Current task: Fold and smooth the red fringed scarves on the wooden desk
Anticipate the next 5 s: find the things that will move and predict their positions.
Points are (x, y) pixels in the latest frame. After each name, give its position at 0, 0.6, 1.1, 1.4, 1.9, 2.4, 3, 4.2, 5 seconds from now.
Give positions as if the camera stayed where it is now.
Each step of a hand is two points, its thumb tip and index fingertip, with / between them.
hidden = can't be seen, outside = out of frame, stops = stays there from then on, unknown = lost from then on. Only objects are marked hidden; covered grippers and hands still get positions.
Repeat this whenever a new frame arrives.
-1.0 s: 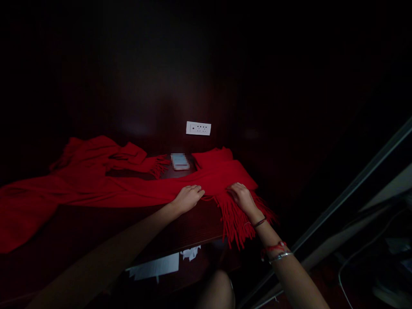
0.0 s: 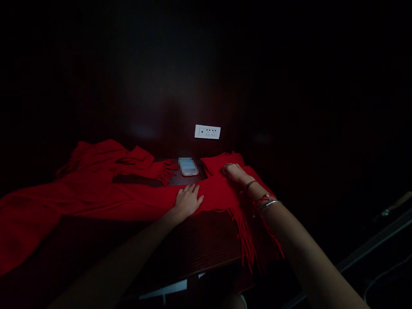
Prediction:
long red fringed scarf: (164, 199) (162, 200) (162, 200) (161, 201) (161, 200) (162, 199) (161, 200) (166, 198) (174, 203)
left hand: (202, 196)/(198, 186) (203, 198)/(197, 189) (203, 202)/(205, 191) (203, 202)/(204, 191) unknown
right hand: (225, 172)/(224, 174) (224, 168)/(224, 167) (238, 187)/(237, 179) (244, 184)/(242, 176) (253, 190)/(249, 185) (261, 203)/(253, 193) (247, 194)/(249, 187) (252, 195)/(255, 190) (256, 195)/(257, 194)

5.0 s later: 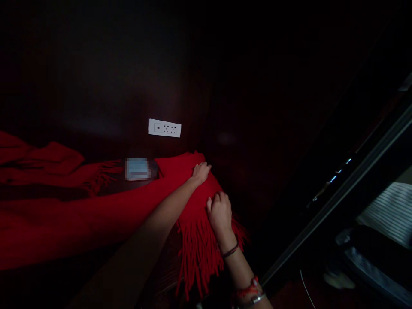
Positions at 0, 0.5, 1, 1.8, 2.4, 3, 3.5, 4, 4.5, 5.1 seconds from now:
long red fringed scarf: (103, 219) (95, 220) (83, 213) (66, 215) (75, 217) (75, 215) (73, 212) (79, 208) (79, 208) (75, 209)
left hand: (209, 169)/(210, 170) (208, 187)/(212, 181) (165, 197)/(170, 182) (125, 224)/(134, 222) (137, 222)/(138, 222) (135, 220)/(135, 220) (130, 224)/(129, 224) (120, 228)/(122, 224) (115, 215)/(128, 212) (106, 221)/(121, 221)
right hand: (210, 198)/(213, 196) (208, 199)/(216, 199) (203, 200)/(206, 187) (160, 226)/(154, 214) (165, 216)/(166, 217) (164, 218)/(163, 219) (161, 220)/(162, 222) (160, 220)/(160, 222) (161, 219)/(159, 221) (162, 218)/(161, 218)

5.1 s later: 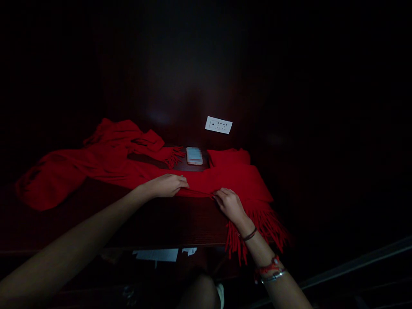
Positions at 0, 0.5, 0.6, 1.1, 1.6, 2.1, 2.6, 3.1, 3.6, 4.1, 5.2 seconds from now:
long red fringed scarf: (167, 174) (168, 184) (168, 184) (164, 184) (167, 181) (167, 181) (165, 181) (163, 182) (162, 182) (162, 182) (168, 186)
left hand: (181, 187)/(188, 190) (138, 189)/(147, 188) (133, 187)/(139, 188) (80, 170)/(80, 174) (195, 206)/(199, 201) (194, 199)/(192, 201) (195, 199)/(194, 199) (197, 198)/(196, 198) (192, 196)/(194, 184) (194, 202)/(203, 196) (221, 196)/(219, 195)
right hand: (215, 196)/(213, 197) (214, 201)/(213, 203) (214, 202)/(213, 202) (214, 202)/(213, 204) (213, 202)/(213, 203) (210, 204)/(207, 199) (215, 201)/(214, 201) (237, 193)/(235, 191) (235, 190)/(235, 181) (228, 205)/(223, 194) (237, 195)/(235, 195)

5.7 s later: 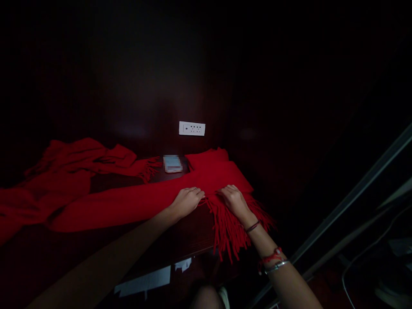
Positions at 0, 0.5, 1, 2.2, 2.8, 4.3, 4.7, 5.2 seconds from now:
left hand: (203, 197)/(201, 198) (213, 198)/(213, 194) (213, 196)/(212, 196) (211, 194)/(212, 192) (210, 191)/(210, 191) (197, 182)/(198, 176) (180, 179)/(181, 173) (179, 176)/(179, 177)
right hand: (220, 194)/(217, 194) (222, 193)/(220, 193) (224, 192)/(221, 191) (224, 191)/(221, 188) (227, 189)/(224, 188) (214, 177)/(212, 169) (209, 179)/(209, 170) (196, 170)/(194, 169)

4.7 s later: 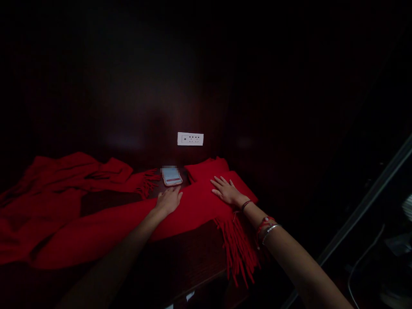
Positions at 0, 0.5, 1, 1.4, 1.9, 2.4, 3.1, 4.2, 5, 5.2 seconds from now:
left hand: (182, 192)/(182, 186) (181, 189)/(180, 190) (176, 191)/(174, 190) (163, 194)/(165, 193) (159, 194)/(161, 193) (156, 196)/(158, 193) (147, 199)/(151, 196) (142, 199)/(144, 198) (133, 200)/(141, 198) (130, 203)/(137, 200)
right hand: (212, 191)/(211, 181) (197, 182)/(195, 181) (195, 183)/(193, 184) (180, 190)/(178, 186) (180, 187)/(179, 190) (172, 190)/(171, 191) (167, 190)/(168, 194) (156, 196)/(158, 197) (153, 194)/(153, 198) (152, 194)/(151, 197)

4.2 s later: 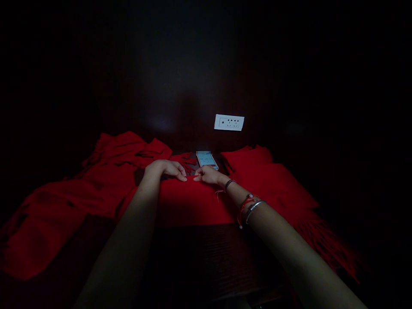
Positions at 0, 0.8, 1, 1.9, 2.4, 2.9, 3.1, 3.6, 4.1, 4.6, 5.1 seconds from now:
long red fringed scarf: (184, 203) (184, 202) (184, 203) (182, 199) (181, 199) (179, 197) (179, 197) (179, 197) (182, 200) (185, 199) (185, 193)
left hand: (183, 181)/(184, 180) (175, 181)/(181, 180) (172, 183)/(177, 181) (173, 181)/(174, 177) (167, 173)/(173, 168) (188, 209)/(191, 188) (196, 212)/(201, 191) (192, 212)/(197, 191) (210, 184)/(210, 178) (208, 181)/(203, 181) (208, 163)/(207, 167)
right hand: (194, 180)/(196, 182) (192, 178)/(192, 181) (191, 178)/(190, 180) (192, 175)/(190, 178) (200, 177)/(198, 172) (230, 209)/(230, 195) (229, 199)/(229, 182) (267, 190)/(270, 174) (233, 220)/(231, 219) (234, 216)/(231, 215) (240, 204)/(232, 199)

